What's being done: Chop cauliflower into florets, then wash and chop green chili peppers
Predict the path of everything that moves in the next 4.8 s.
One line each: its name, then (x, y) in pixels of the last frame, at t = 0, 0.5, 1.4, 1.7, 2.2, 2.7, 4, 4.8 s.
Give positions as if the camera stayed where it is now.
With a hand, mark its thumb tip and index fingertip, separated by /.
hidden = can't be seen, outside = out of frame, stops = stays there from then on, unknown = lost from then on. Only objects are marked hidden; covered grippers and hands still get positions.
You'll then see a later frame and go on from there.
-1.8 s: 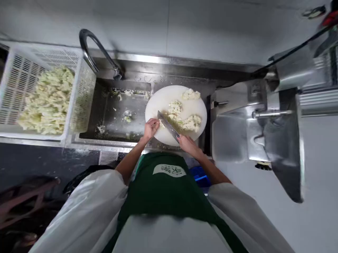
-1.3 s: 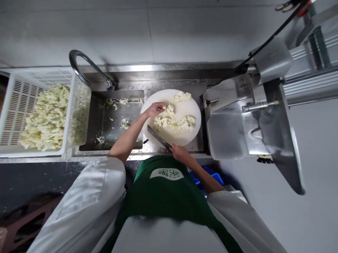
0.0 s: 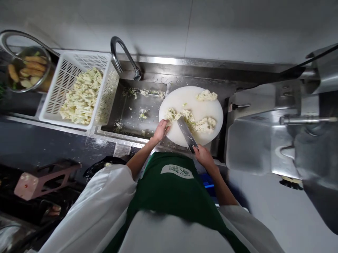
steel cleaver: (186, 134) (189, 135) (182, 135) (187, 135) (173, 113) (171, 107) (168, 107) hidden
left hand: (171, 128)/(172, 123) (173, 132)/(174, 130) (165, 115)/(169, 113) (171, 118)/(171, 114) (170, 125)/(169, 124) (169, 126)/(170, 125) (168, 126)/(169, 126) (167, 120)/(166, 114)
right hand: (196, 148)/(196, 151) (200, 152)/(201, 153) (195, 150)/(196, 153) (195, 149)/(196, 152) (181, 132)/(183, 132) (178, 126)/(180, 127) (173, 123)/(174, 125) unknown

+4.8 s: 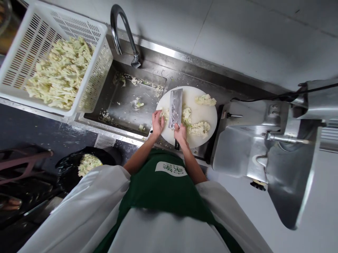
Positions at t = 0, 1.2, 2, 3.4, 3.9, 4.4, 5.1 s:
steel cleaver: hidden (214, 135) (173, 131) (209, 145) (207, 144) (202, 144) (208, 148)
handful of cut cauliflower florets: hidden hidden hidden (183, 113) (144, 92) hidden hidden
left hand: (163, 118)/(163, 112) (187, 108)/(181, 112) (166, 127)/(166, 128) (184, 115)/(188, 111) (143, 79)/(140, 79) (66, 56)/(49, 52) (184, 131)/(184, 123)

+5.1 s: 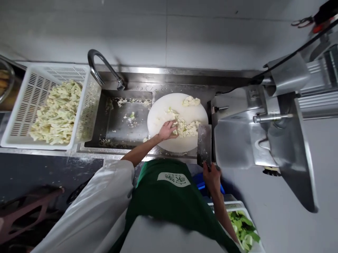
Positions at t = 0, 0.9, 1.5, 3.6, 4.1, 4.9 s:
steel cleaver: (204, 145) (205, 143) (207, 140) (175, 142) (190, 140) (205, 140)
broad cauliflower chunk: (194, 127) (194, 127) (194, 127) (194, 127) (194, 127) (169, 117)
left hand: (178, 135)/(177, 128) (179, 121)/(182, 110) (178, 122)/(182, 110) (58, 117)/(39, 114) (164, 128)/(167, 125) (164, 112)/(171, 115)
right hand: (204, 163)/(203, 164) (207, 161)/(206, 163) (207, 158)/(205, 159) (186, 157)/(187, 159) (196, 158)/(197, 160) (206, 159)/(205, 161)

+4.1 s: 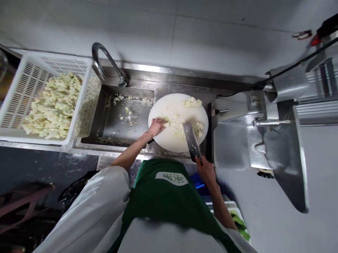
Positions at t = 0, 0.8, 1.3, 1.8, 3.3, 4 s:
steel cleaver: (191, 141) (206, 142) (179, 137) (163, 122) (166, 121) (162, 120)
broad cauliflower chunk: (198, 128) (172, 117) (164, 126) (161, 131) (160, 138) (159, 137)
left hand: (165, 127)/(168, 124) (167, 111)/(173, 114) (163, 129)/(160, 124) (161, 134)/(160, 134) (158, 139)/(158, 140) (158, 138)/(157, 139)
right hand: (197, 159)/(196, 161) (206, 160)/(204, 162) (187, 150)/(188, 152) (172, 140)/(172, 140) (171, 139)/(172, 140) (171, 136)/(172, 138)

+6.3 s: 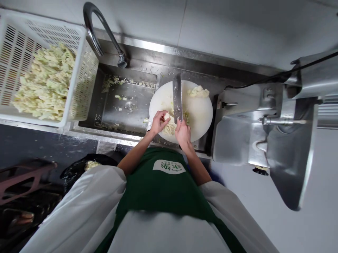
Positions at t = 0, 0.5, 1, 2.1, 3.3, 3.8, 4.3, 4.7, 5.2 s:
steel cleaver: (177, 98) (175, 99) (167, 99) (161, 101) (206, 124) (198, 123) (200, 124) (198, 123) (197, 120)
small cauliflower floret: hidden hidden hidden hidden hidden hidden hidden (180, 101) (157, 96)
left hand: (169, 119)/(168, 113) (164, 116)/(162, 114) (162, 118)/(162, 116) (160, 118)/(159, 114) (180, 125)/(183, 119) unknown
right hand: (178, 121)/(178, 121) (177, 119)/(176, 120) (170, 118)/(170, 120) (168, 116)/(168, 118) (201, 139)/(198, 140) (199, 140)/(199, 142) (198, 140)/(198, 142) (197, 138)/(197, 140) (199, 136)/(198, 138)

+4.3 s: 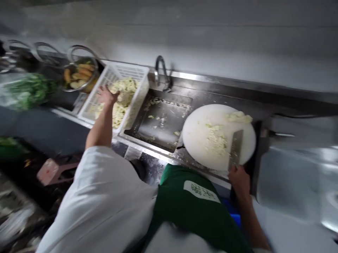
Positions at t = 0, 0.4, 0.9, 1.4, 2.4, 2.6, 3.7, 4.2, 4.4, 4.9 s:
steel cleaver: (236, 150) (233, 147) (232, 144) (229, 147) (242, 154) (234, 139) (197, 127) (196, 129) stops
long cauliflower chunk: (239, 117) (239, 117) (239, 117) (239, 117) (208, 120) (198, 135) (196, 140) (192, 139) stops
small cauliflower floret: hidden (213, 122) (193, 117) hidden hidden hidden hidden hidden hidden hidden
left hand: (120, 93)/(111, 87) (210, 127)/(214, 126) (192, 114)/(191, 111) (125, 97)/(120, 96) (201, 126)/(204, 119) (192, 142)/(196, 137) (191, 141)/(192, 138) (188, 136)/(187, 135) (189, 138)/(187, 136) (188, 142)/(187, 140)
right hand: (233, 167)/(233, 169) (233, 165)/(232, 167) (234, 163)/(233, 165) (228, 162)/(226, 164) (240, 171)/(235, 172) (234, 160)/(233, 162) (204, 146)/(202, 145) (206, 148)/(206, 147) (206, 149)/(206, 149) (203, 148)/(203, 148)

